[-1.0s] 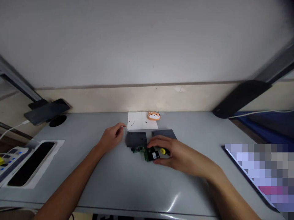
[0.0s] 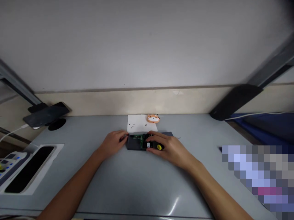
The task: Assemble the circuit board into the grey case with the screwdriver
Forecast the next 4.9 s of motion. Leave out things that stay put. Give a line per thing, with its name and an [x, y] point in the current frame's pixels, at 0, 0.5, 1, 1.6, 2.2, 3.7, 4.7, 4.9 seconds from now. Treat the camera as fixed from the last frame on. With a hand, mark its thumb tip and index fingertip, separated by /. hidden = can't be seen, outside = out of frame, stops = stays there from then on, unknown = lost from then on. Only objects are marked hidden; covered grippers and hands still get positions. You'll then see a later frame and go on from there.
green and black circuit board: [142, 141] [141, 144] [142, 145] [143, 147] stops
open grey case tray: [137, 142] [139, 146] [140, 146] [140, 148] stops
black and yellow screwdriver: [161, 146] [160, 149] [159, 150] [159, 150] [180, 135] [162, 127] [161, 126] [160, 128]
left hand: [127, 137]/[130, 136] [130, 140]/[134, 138] [129, 140]/[133, 140] [129, 143]/[131, 144] [147, 158]/[152, 143] [146, 155]/[150, 143] stops
right hand: [150, 149]/[146, 142] [147, 152]/[145, 144] [149, 155]/[144, 144] [150, 158]/[144, 144] [175, 131]/[173, 131] [161, 130]/[159, 124] [161, 129]/[158, 124] [159, 131]/[155, 125]

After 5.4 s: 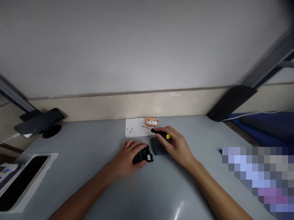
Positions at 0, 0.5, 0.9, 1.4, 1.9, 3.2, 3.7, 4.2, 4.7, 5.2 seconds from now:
black and yellow screwdriver: [158, 132] [161, 134] [162, 135] [168, 131] [167, 132] [164, 136] [165, 139] [155, 133] [155, 137] [155, 136]
tiny black screw: [143, 126] [140, 135] [141, 136] [148, 132] hidden hidden hidden hidden hidden hidden
left hand: [145, 161]/[148, 147] [138, 135]/[140, 134] [137, 136]/[139, 136] [144, 131]/[146, 132] [140, 140]/[141, 138] [137, 145]/[138, 146] [138, 148]/[140, 149] [145, 154]/[145, 147] [146, 160]/[147, 144] [146, 160]/[148, 145]
right hand: [158, 135]/[154, 130] [162, 133]/[158, 132] [163, 132]/[158, 130] [170, 126]/[165, 128] [171, 125]/[164, 129] [165, 128]/[161, 135] [165, 132]/[162, 132] [151, 128]/[152, 128] [150, 135]/[152, 135] [151, 132]/[153, 132]

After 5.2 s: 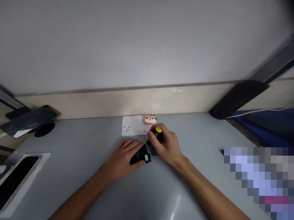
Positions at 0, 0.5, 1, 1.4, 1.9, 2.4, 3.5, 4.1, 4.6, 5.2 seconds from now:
black and yellow screwdriver: [153, 137] [153, 137] [151, 136] [151, 133] [152, 138] [154, 135] [153, 136] [156, 136] stops
left hand: [143, 162]/[146, 145] [143, 161]/[146, 145] [144, 161]/[146, 145] [142, 161]/[145, 144] [127, 148]/[131, 143] [126, 151]/[130, 149] [142, 163]/[146, 146] [141, 163]/[145, 146] [140, 155]/[142, 152] [139, 153]/[141, 154]
right hand: [149, 133]/[151, 133] [147, 133]/[150, 133] [145, 133]/[149, 132] [146, 130]/[148, 130] [149, 136]/[148, 137] [151, 136]/[151, 138] [150, 135]/[152, 137] [158, 131]/[159, 134] [163, 128]/[165, 131] [162, 129]/[163, 132]

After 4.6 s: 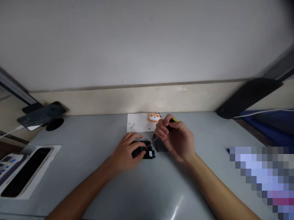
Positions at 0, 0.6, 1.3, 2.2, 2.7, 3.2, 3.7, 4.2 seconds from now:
black and yellow screwdriver: [164, 130] [163, 131] [162, 131] [160, 133] [160, 132] [156, 133] [158, 132] [159, 131]
left hand: [145, 151]/[147, 148] [144, 149]/[146, 150] [147, 158]/[150, 142] [146, 158]/[150, 144] stops
right hand: [168, 124]/[170, 127] [167, 125]/[169, 128] [160, 129]/[162, 130] [157, 131]/[158, 131] [156, 130]/[158, 130] [156, 126]/[155, 132] [156, 125]/[156, 129] [158, 124]/[159, 131]

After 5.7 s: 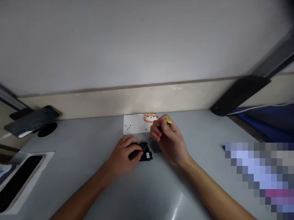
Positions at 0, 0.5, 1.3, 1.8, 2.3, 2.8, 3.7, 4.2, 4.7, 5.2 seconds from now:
left hand: [141, 151]/[143, 152] [140, 149]/[143, 151] [141, 149]/[143, 151] [141, 150]/[143, 151] [141, 149]/[143, 150] [143, 154]/[145, 142] [144, 160]/[148, 144] stops
right hand: [162, 121]/[163, 128] [165, 120]/[165, 127] [166, 119]/[168, 128] [167, 119]/[167, 127] [167, 119]/[168, 128] [165, 120]/[166, 127] [155, 124]/[157, 131] [155, 124]/[158, 130] [153, 126]/[155, 133] [157, 123]/[160, 129]

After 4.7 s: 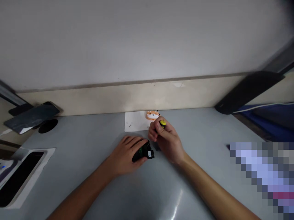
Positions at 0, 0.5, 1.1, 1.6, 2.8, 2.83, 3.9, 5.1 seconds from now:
black and yellow screwdriver: [158, 130] [161, 128] [164, 128] [166, 128] [167, 129] [167, 129] [159, 133] [155, 132]
left hand: [146, 158]/[150, 142] [146, 157]/[149, 143] [146, 156]/[150, 142] [143, 148]/[145, 148] [142, 148]/[144, 149] [142, 148]/[144, 149] [146, 156]/[149, 142] [146, 156]/[149, 141]
right hand: [156, 123]/[159, 130] [161, 120]/[164, 127] [166, 120]/[169, 126] [170, 118]/[173, 126] [172, 118]/[173, 128] [172, 118]/[173, 128] [156, 127]/[157, 133] [158, 124]/[150, 132]

